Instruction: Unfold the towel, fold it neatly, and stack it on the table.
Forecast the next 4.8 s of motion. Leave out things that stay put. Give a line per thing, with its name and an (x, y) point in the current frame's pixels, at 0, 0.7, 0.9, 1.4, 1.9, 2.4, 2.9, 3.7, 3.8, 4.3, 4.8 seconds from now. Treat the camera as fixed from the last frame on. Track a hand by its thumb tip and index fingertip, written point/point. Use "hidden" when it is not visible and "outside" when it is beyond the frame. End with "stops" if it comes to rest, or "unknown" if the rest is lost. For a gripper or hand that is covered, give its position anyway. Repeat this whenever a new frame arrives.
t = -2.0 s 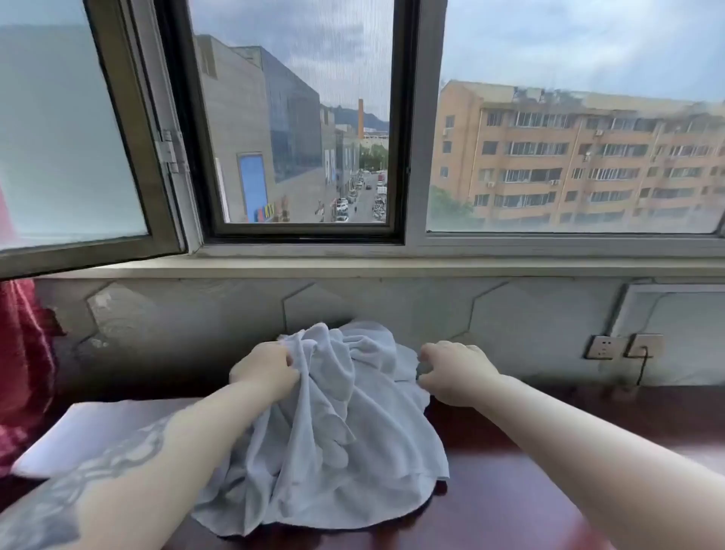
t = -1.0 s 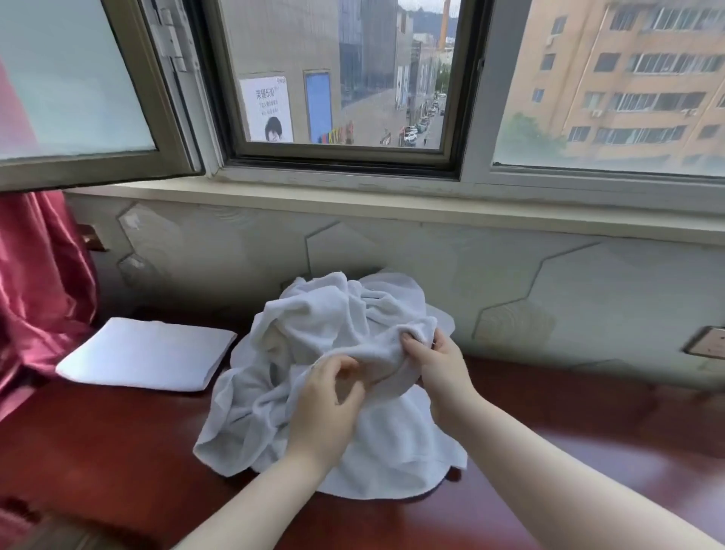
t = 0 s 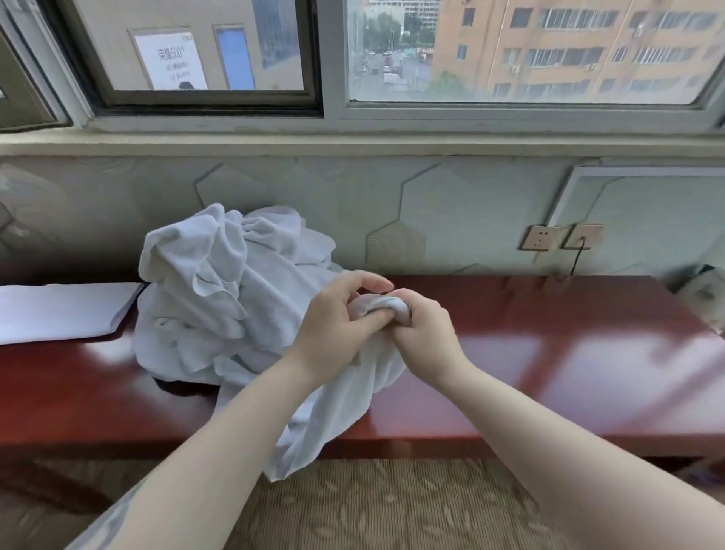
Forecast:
white hand towel: (346, 380) (523, 432) (603, 489) outside (578, 344) (534, 338) (512, 311) (509, 322) (513, 325) (538, 346) (540, 339)
left hand: (392, 312)/(392, 291) (546, 361)/(542, 343) (635, 384)/(663, 354) (627, 363)/(662, 359) (500, 307)/(512, 303) (481, 296)/(484, 289) (483, 295)/(480, 272) (527, 362)/(509, 330) (535, 371)/(515, 336) (607, 361)/(586, 330) (610, 346)/(581, 313)
right hand: (388, 323)/(373, 307) (590, 377)/(562, 296) (650, 406)/(623, 316) outside (685, 315)/(662, 307) (612, 320)/(604, 307) (563, 300)/(542, 286) (648, 323)/(648, 329) (656, 327)/(666, 330) (639, 365)/(624, 343) (610, 311)/(620, 313)

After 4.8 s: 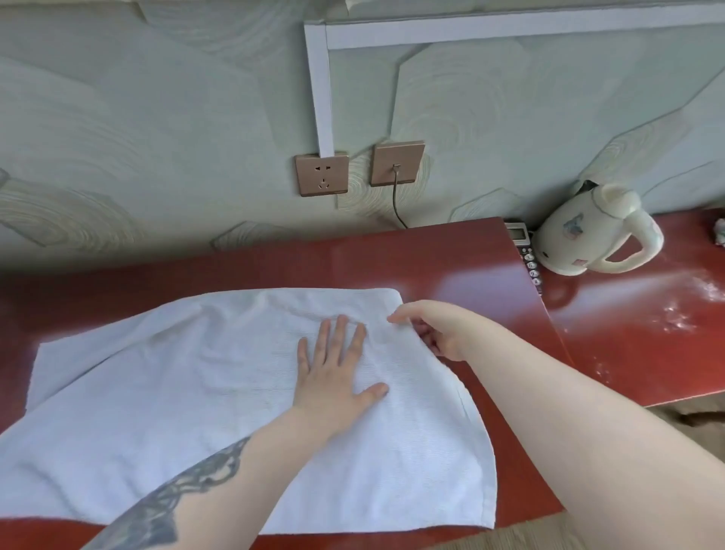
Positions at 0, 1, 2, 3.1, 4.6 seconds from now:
white hand towel: (255, 403) (281, 383) (297, 404) (216, 408) (295, 421)
left hand: (384, 379)/(359, 320) (360, 369)/(336, 321) (90, 408)/(92, 382) (82, 394)/(70, 355) (192, 263)/(191, 268)
right hand: (389, 324)/(403, 327) (425, 366)/(436, 327) (132, 496)/(108, 467) (78, 506)/(117, 437) (232, 457)/(217, 450)

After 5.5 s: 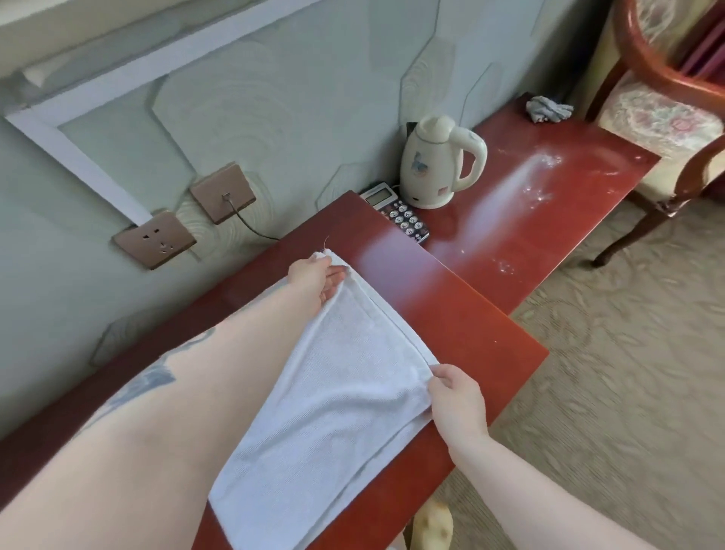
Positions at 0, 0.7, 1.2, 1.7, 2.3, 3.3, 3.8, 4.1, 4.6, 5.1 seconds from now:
white hand towel: (323, 403) (321, 385) (324, 388) (330, 394) (323, 394) (320, 411) (311, 418) (318, 401) (325, 394) (322, 389)
left hand: (329, 264)/(335, 262) (323, 246)/(319, 251) (324, 241)/(320, 245) (316, 269)/(310, 244) (326, 535)/(316, 531) outside outside (254, 428)/(252, 404) (203, 350)/(201, 350) (190, 352)/(186, 353)
right hand: (434, 383)/(421, 371) (443, 365)/(441, 376) (439, 373)/(455, 371) (471, 358)/(469, 339) (471, 371)/(471, 363) (470, 390)/(465, 380) (423, 391)/(400, 359) (358, 360)/(349, 335) (351, 265)/(363, 260) (350, 248)/(367, 253)

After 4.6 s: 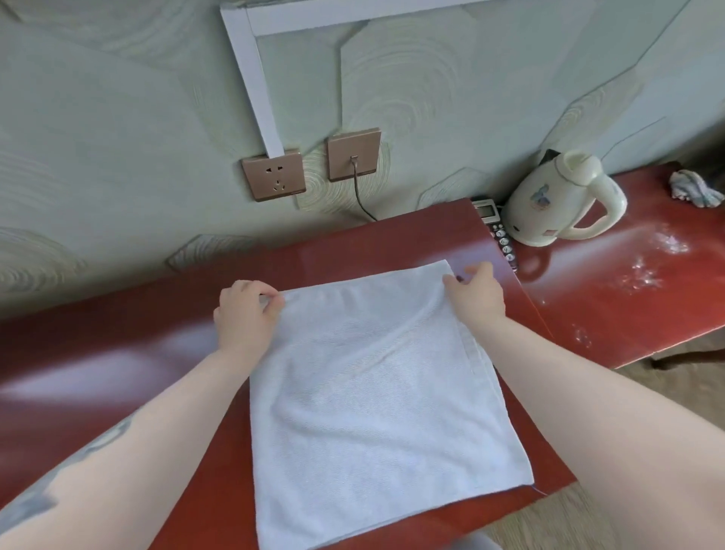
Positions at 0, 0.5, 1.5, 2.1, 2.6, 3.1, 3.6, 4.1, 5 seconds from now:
white hand towel: (374, 391) (374, 385) (383, 390) (380, 387) (375, 378) (372, 369) (374, 373) (374, 376) (392, 396)
left hand: (277, 298)/(274, 297) (264, 295)/(260, 294) (435, 294)/(446, 272) (436, 292)/(447, 265) (355, 333)/(346, 300) (336, 314)/(339, 281) (388, 342)/(412, 314) (415, 317)/(434, 287) (320, 506)/(274, 479)
right hand: (446, 277)/(458, 276) (454, 261)/(466, 272) (493, 360)/(508, 365) (506, 414)/(519, 404) (386, 377)/(394, 329) (332, 452)/(314, 404) (300, 468)/(270, 420) (303, 471)/(272, 430) (488, 445)/(523, 394)

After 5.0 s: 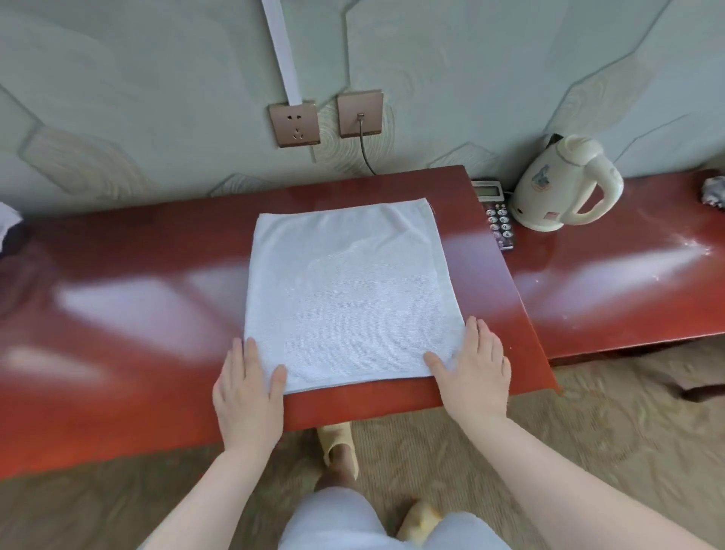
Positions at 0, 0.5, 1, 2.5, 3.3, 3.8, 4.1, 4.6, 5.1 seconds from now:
white hand towel: (351, 293) (363, 330) (369, 347) (356, 276) (357, 281) (368, 359) (370, 354) (366, 398) (261, 447)
left hand: (280, 368)/(250, 342) (273, 427)/(270, 421) (332, 423)/(336, 428) (336, 263)/(325, 234) (280, 310)/(261, 287) (281, 425)/(224, 410) (308, 395)/(324, 423) (313, 447)/(327, 430) (133, 502)/(172, 467)
right hand: (428, 351)/(470, 317) (455, 386)/(466, 382) (447, 410)/(453, 406) (402, 244)/(406, 213) (439, 295)/(446, 263) (481, 394)/(506, 353) (425, 377)/(421, 403) (418, 409)/(418, 417) (313, 441)/(307, 429)

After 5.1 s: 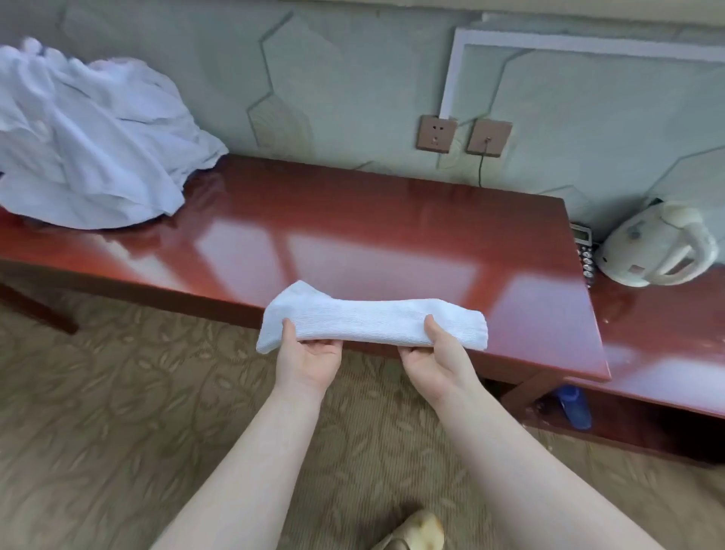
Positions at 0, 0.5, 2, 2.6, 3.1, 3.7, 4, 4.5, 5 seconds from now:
white hand towel: (372, 320) outside outside outside outside outside stops
left hand: (294, 312)/(316, 306) outside outside outside outside outside outside outside outside
right hand: (418, 317)/(412, 312) (16, 336)/(42, 324) outside outside outside outside outside outside outside

